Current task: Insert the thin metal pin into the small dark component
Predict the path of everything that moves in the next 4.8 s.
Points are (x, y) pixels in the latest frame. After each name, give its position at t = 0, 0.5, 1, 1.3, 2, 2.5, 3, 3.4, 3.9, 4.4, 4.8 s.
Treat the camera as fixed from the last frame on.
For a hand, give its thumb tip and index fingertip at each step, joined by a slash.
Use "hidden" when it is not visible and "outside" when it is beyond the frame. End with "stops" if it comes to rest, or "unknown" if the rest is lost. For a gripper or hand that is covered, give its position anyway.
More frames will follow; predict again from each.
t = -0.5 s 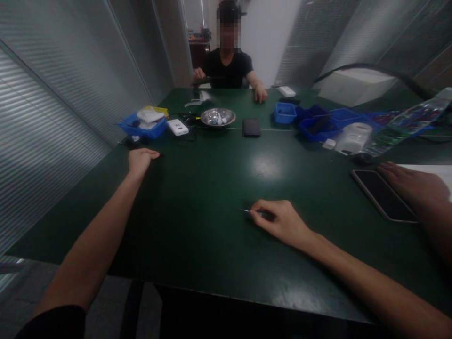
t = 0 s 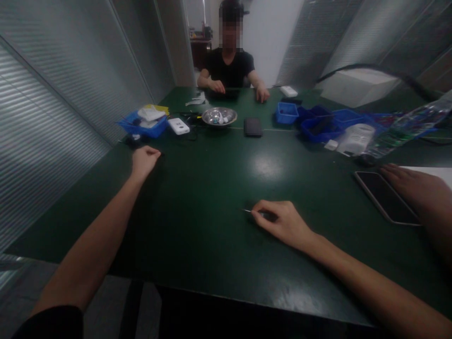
small dark component: (161, 154) (238, 203) (240, 209) (240, 209) (233, 210) (186, 164) stops
tiny green insert: hidden hidden hidden hidden (235, 213) (196, 187) (199, 186) (181, 162) hidden hidden hidden
left hand: (159, 155)/(158, 154) (239, 206)/(239, 205) (242, 216)/(244, 211) (243, 216)/(245, 212) (229, 212)/(238, 211) (186, 168)/(188, 163) (199, 187)/(197, 185) (184, 163)/(182, 159) (188, 164)/(187, 161) stops

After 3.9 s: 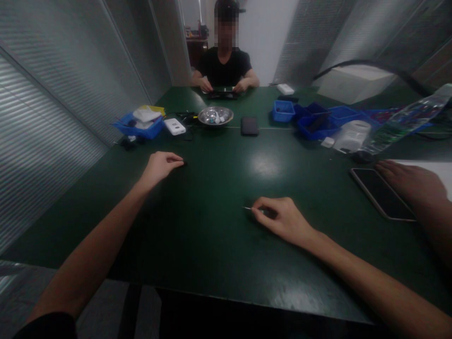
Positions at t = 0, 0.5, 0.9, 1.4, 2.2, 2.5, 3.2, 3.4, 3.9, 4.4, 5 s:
small dark component: (184, 163) (184, 163) (185, 163) (185, 163) (236, 208) (235, 209) (229, 209) (207, 182) (184, 164) stops
tiny green insert: hidden hidden hidden hidden (235, 207) (235, 208) (203, 186) (196, 180) (178, 168) (180, 169) hidden
left hand: (185, 165)/(183, 162) (184, 166)/(183, 163) (182, 163)/(183, 161) (183, 163)/(183, 162) (239, 216)/(241, 209) (236, 214)/(244, 206) (222, 209)/(237, 203) (204, 184)/(213, 178) (170, 163)/(182, 153) (180, 170)/(178, 169) (182, 162)/(184, 158)

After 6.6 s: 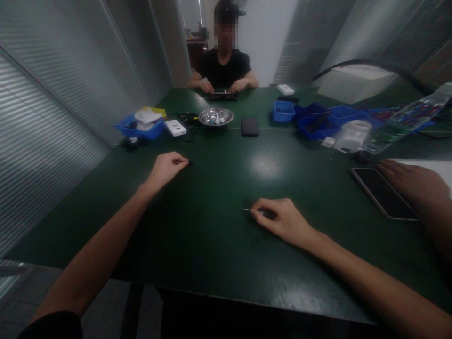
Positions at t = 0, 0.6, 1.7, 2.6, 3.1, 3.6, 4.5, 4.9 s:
small dark component: (189, 163) (191, 162) (190, 161) (191, 162) (234, 207) (235, 209) (188, 170) (186, 168)
left hand: (187, 164)/(188, 163) (189, 165)/(195, 162) (189, 165)/(192, 163) (188, 163)/(193, 161) (235, 213)/(238, 208) (238, 215)/(241, 211) (187, 172)/(192, 167) (176, 169)/(175, 167)

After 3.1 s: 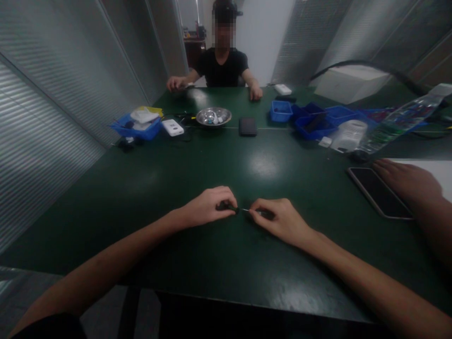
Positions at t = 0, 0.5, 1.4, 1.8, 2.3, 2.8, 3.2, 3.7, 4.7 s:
small dark component: (232, 208) (233, 210) (186, 170) (183, 168) (185, 168) (186, 168) (186, 169) (210, 184) (235, 209)
left hand: (234, 214)/(237, 209) (236, 217)/(240, 213) (184, 173)/(190, 168) (174, 169)/(172, 168) (184, 168)/(185, 164) (183, 169)/(185, 166) (183, 168)/(185, 166) (208, 188)/(209, 184) (236, 217)/(240, 212)

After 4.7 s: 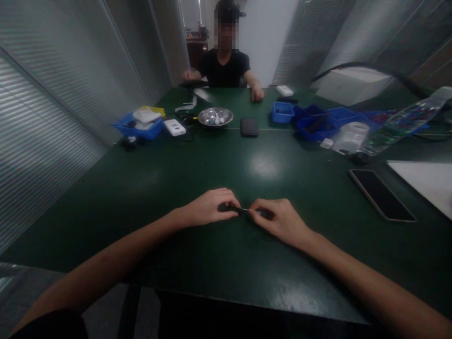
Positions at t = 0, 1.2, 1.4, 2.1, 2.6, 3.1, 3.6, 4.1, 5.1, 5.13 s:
small dark component: (235, 209) (176, 160) (163, 156) (166, 156) (166, 155) (169, 156) stops
left hand: (237, 217)/(241, 212) (171, 161)/(179, 157) (158, 160)/(165, 153) (164, 160)/(168, 155) (164, 158)/(167, 153) (168, 161)/(172, 155) stops

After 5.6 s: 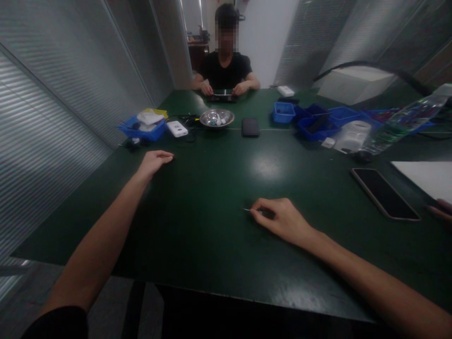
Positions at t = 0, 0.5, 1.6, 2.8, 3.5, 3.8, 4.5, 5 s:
small dark component: (173, 158) (173, 158) (236, 204) (240, 207) (239, 207) stops
left hand: (174, 159)/(173, 156) (174, 157)/(175, 154) (238, 212)/(242, 204) (239, 212)/(243, 210) (239, 213)/(244, 207) (240, 216)/(246, 209) (240, 216)/(248, 206) (240, 216)/(249, 205)

